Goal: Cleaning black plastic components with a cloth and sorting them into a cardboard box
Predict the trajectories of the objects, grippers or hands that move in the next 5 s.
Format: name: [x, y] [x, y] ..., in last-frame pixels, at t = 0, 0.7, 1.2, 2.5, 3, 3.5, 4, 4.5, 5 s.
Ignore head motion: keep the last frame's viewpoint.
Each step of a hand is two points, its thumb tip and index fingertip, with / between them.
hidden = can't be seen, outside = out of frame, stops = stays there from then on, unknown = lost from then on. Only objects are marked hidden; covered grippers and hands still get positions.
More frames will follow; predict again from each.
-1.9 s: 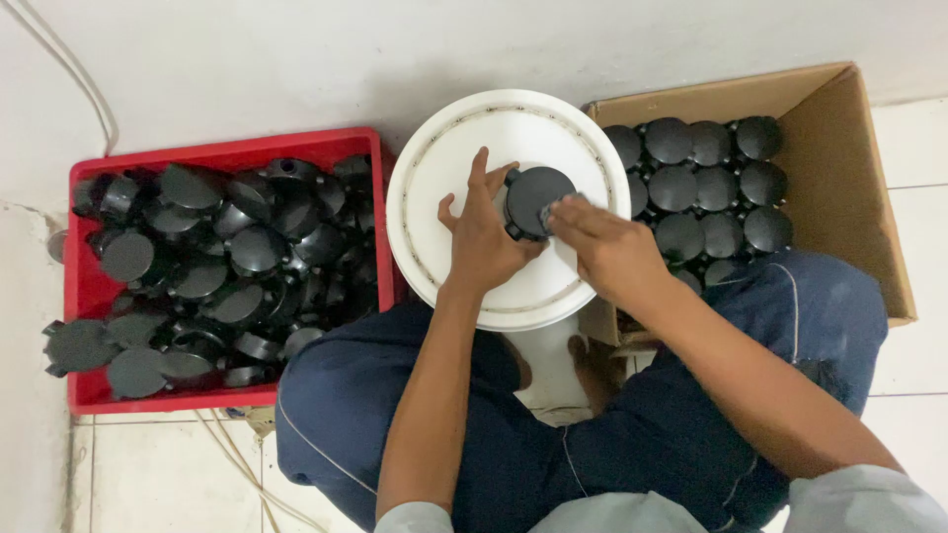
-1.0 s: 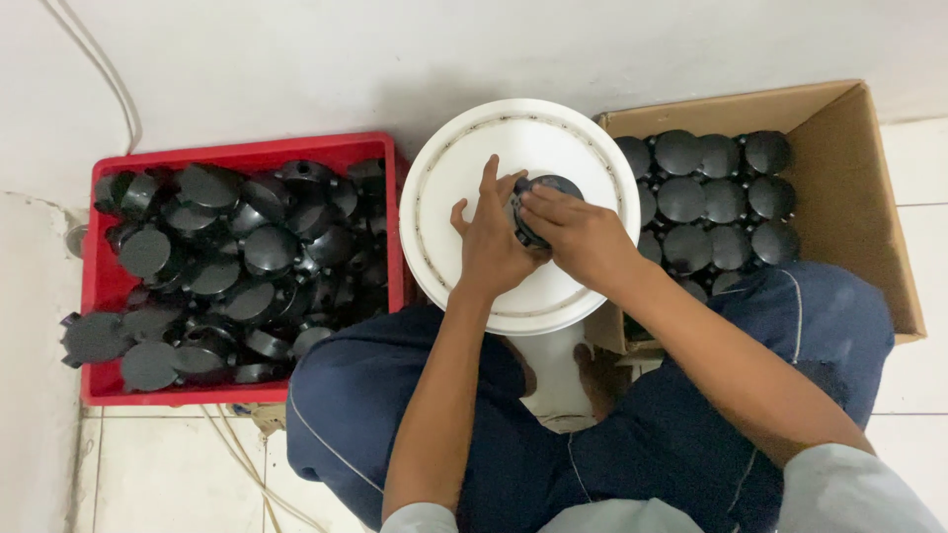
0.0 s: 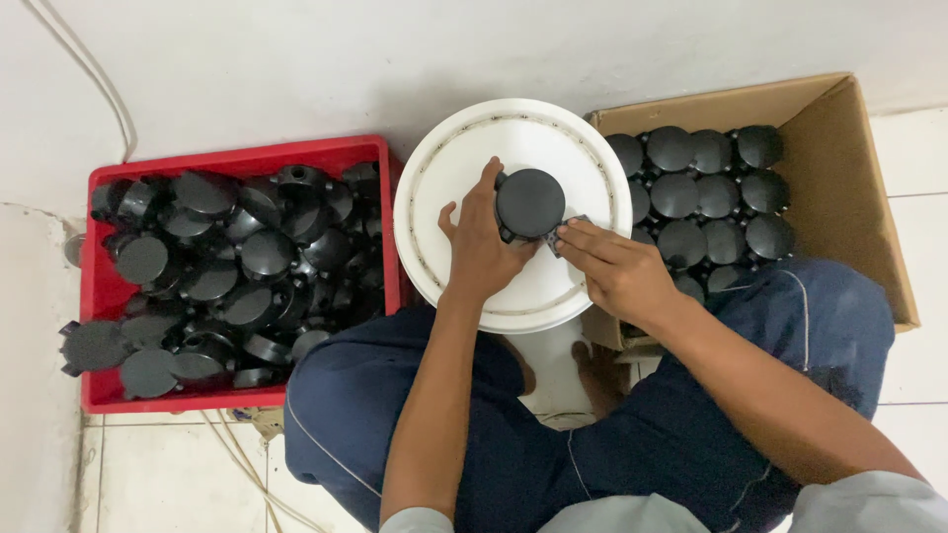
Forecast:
black round plastic junction box: [530, 203] [570, 198] [765, 189] [686, 294] [688, 294] [688, 294] [688, 294] hidden hidden
small blue-grey patterned cloth: [560, 237] [561, 260] stops
left hand: [534, 247]/[494, 165] [588, 243]/[557, 166] [732, 212]/[717, 146] [679, 304]/[665, 315] [720, 242]/[716, 245] [431, 152]/[436, 158] [242, 297]/[245, 298] [275, 311]/[279, 306] [298, 308]/[284, 314]
right hand: [581, 253]/[556, 248] [610, 227]/[579, 199] [779, 243]/[803, 182] [701, 303]/[706, 300] [801, 256]/[797, 252] [664, 164]/[661, 150] [294, 249]/[290, 242] [311, 280]/[317, 276] [297, 290]/[320, 271]

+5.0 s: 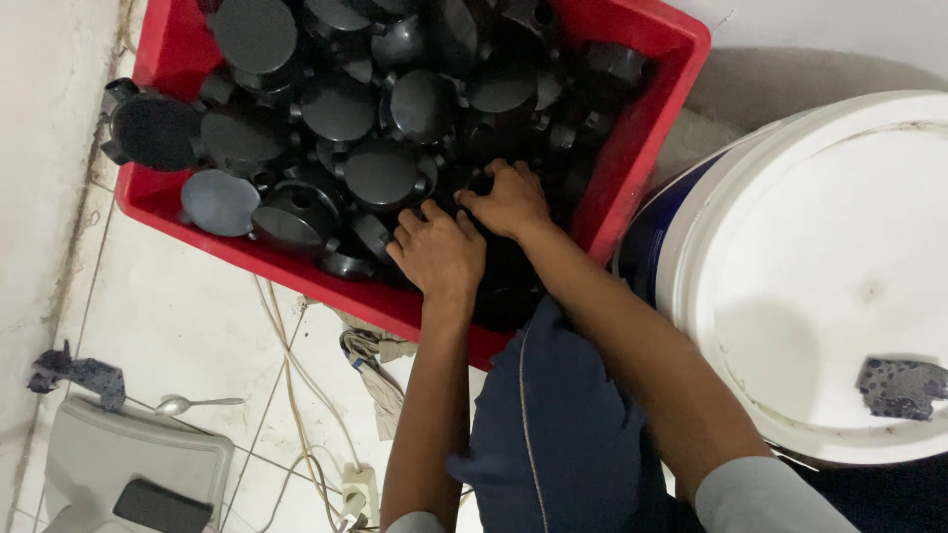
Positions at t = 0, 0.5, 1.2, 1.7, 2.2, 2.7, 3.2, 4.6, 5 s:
small blue-grey patterned cloth: [902, 388] [902, 388] [902, 388] [902, 388] [902, 388] [902, 388] [896, 395] outside outside
black round plastic junction box: hidden hidden [496, 183] [535, 172] outside outside outside outside outside
left hand: [456, 216]/[433, 213] [461, 215]/[441, 225] [482, 227]/[470, 196] [490, 215]/[477, 181] [858, 299]/[855, 245] [872, 358]/[862, 319] [897, 356]/[895, 308] outside outside
right hand: [464, 190]/[490, 170] [456, 192]/[495, 175] [506, 187]/[537, 166] [561, 195]/[588, 146] outside outside outside outside outside

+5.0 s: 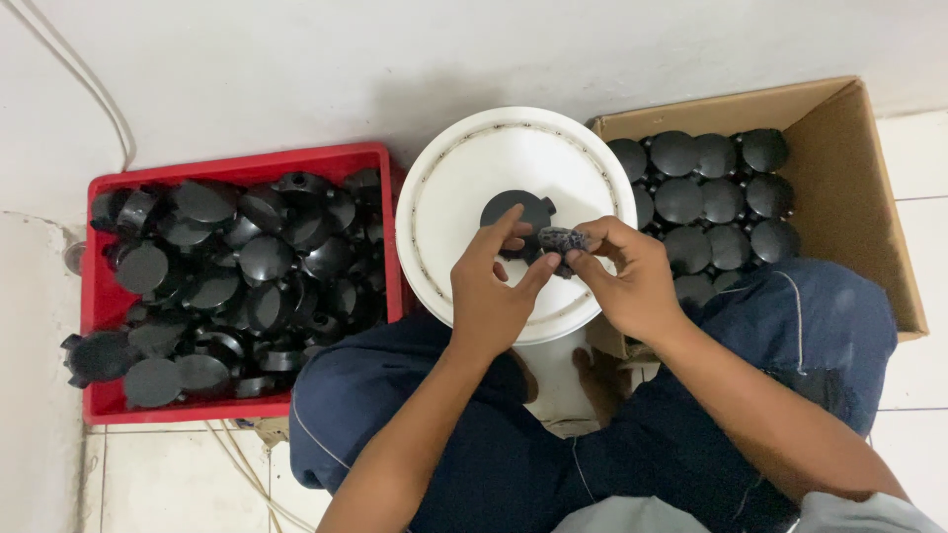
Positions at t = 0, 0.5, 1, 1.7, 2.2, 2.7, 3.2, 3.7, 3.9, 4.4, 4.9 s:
small blue-grey patterned cloth: [561, 240] [573, 229] [546, 192] [532, 218] [537, 198] [549, 197] [554, 186] [558, 197] [529, 209] [605, 209] [568, 223]
black round plastic junction box: [515, 222] [514, 224] [536, 224] [535, 223] [531, 225] [532, 225] [532, 225] [533, 225] [536, 223] [538, 219] [531, 214]
left hand: [555, 260]/[520, 212] [538, 244]/[489, 198] [559, 267]/[501, 183] [548, 265]/[485, 185] [549, 266]/[481, 183] [555, 276]/[487, 185] [552, 275]/[487, 184] [551, 275]/[487, 185] [550, 271]/[487, 185] [560, 266]/[513, 190] [556, 232]/[506, 192]
right hand: [574, 250]/[571, 245] [579, 226]/[573, 221] [558, 212]/[539, 199] [530, 255]/[510, 245] [533, 231]/[516, 224] [536, 239]/[528, 222] [550, 214]/[532, 205] [568, 218]/[549, 207] [534, 240]/[515, 234] [631, 222]/[609, 203] [586, 239]/[565, 222]

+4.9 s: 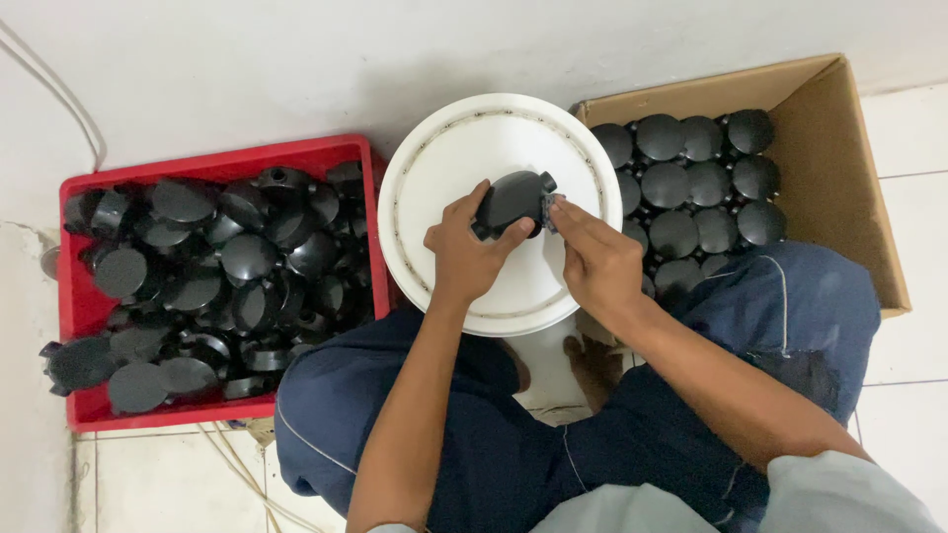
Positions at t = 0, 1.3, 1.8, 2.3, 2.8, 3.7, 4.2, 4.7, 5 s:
small blue-grey patterned cloth: [551, 212] [563, 178] [570, 178] [546, 203] [530, 198] [528, 216] [540, 222] [546, 224] [538, 176]
black round plastic junction box: [512, 204] [517, 218] stops
left hand: [537, 222]/[487, 182] [542, 261]/[484, 167] [545, 258]/[490, 172] [529, 215]/[520, 195] [534, 210]/[526, 198] [523, 242]/[469, 175] [535, 250]/[475, 182] [533, 249]/[472, 180] [538, 257]/[478, 179]
right hand: [569, 228]/[547, 212] [582, 185]/[569, 161] [575, 175]/[574, 159] [562, 200]/[547, 182] [547, 211]/[538, 190] [526, 248]/[509, 245] [541, 259]/[522, 251] [544, 260]/[522, 254] [529, 212]/[508, 203]

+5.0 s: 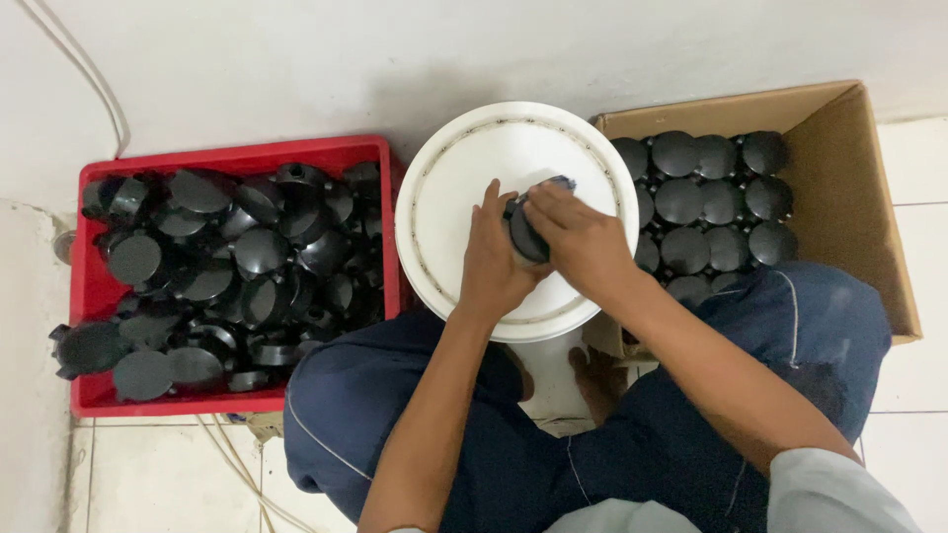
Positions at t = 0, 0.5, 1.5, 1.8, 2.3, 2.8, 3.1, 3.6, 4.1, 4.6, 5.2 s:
small blue-grey patterned cloth: [557, 185] [555, 248] [590, 189] [597, 200] [590, 238] [585, 229] [573, 235] [577, 246] [564, 221] [568, 253] [575, 252]
black round plastic junction box: [538, 225] [548, 224] [556, 225] [560, 222] [544, 217] [539, 205] stops
left hand: [553, 266]/[498, 185] [549, 263]/[507, 197] [552, 249]/[548, 202] [550, 248]/[548, 199] [549, 234]/[514, 195] [585, 245]/[577, 219] [590, 248]/[573, 227] [569, 242]/[554, 215] [567, 235]/[565, 241] [555, 231]/[567, 236] [583, 255]/[576, 254]
right hand: [547, 220]/[526, 210] [576, 254]/[550, 246] [587, 229]/[558, 215] [595, 236]/[567, 219] [605, 244]/[595, 216] [614, 216]/[590, 209] [588, 229]/[581, 218] [607, 217]/[590, 217] [574, 258]/[566, 253] [588, 238]/[594, 227] [595, 234]/[600, 229]

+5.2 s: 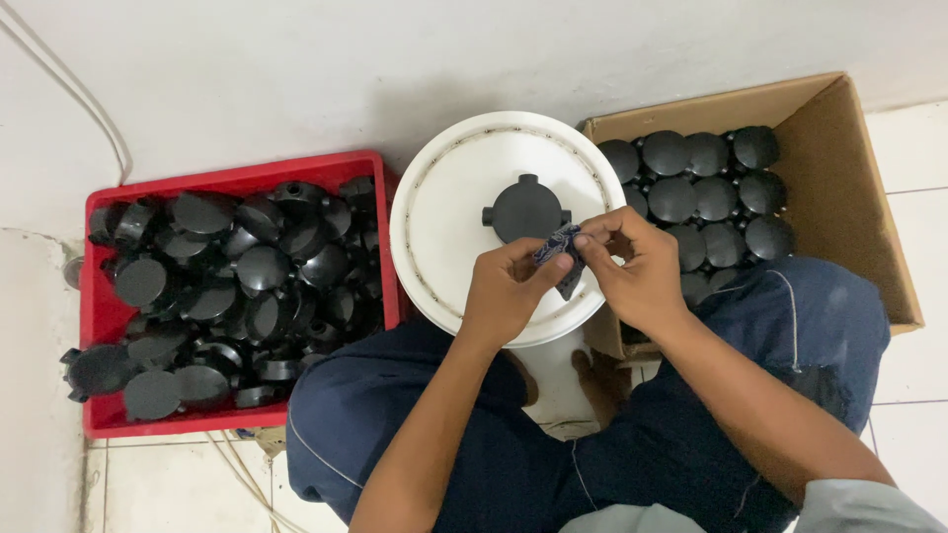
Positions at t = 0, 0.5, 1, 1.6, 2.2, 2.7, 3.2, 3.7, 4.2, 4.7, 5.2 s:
small blue-grey patterned cloth: [563, 256] [561, 245] [567, 264] [555, 243] [607, 211] [545, 223] [530, 247] [530, 243] [527, 244] [613, 225] [593, 210]
black round plastic junction box: [526, 213] [526, 213] [526, 213] [526, 213] [528, 217] [541, 222] stops
left hand: [570, 258]/[565, 258] [561, 253]/[544, 242] [543, 260]/[552, 249] [544, 248]/[515, 236] [546, 257]/[488, 194] [550, 260]/[509, 202] [537, 258]/[503, 203] [534, 255]/[504, 201] [539, 258]/[505, 200] [567, 264]/[510, 197] [569, 263]/[515, 201]
right hand: [581, 237]/[586, 232] [570, 252]/[578, 255] [579, 252]/[574, 251] [588, 228]/[561, 215] [599, 215]/[600, 206] [547, 244]/[529, 241] [539, 261]/[525, 253] [541, 261]/[526, 255] [537, 256]/[522, 253] [601, 226]/[603, 214] [588, 210]/[595, 209]

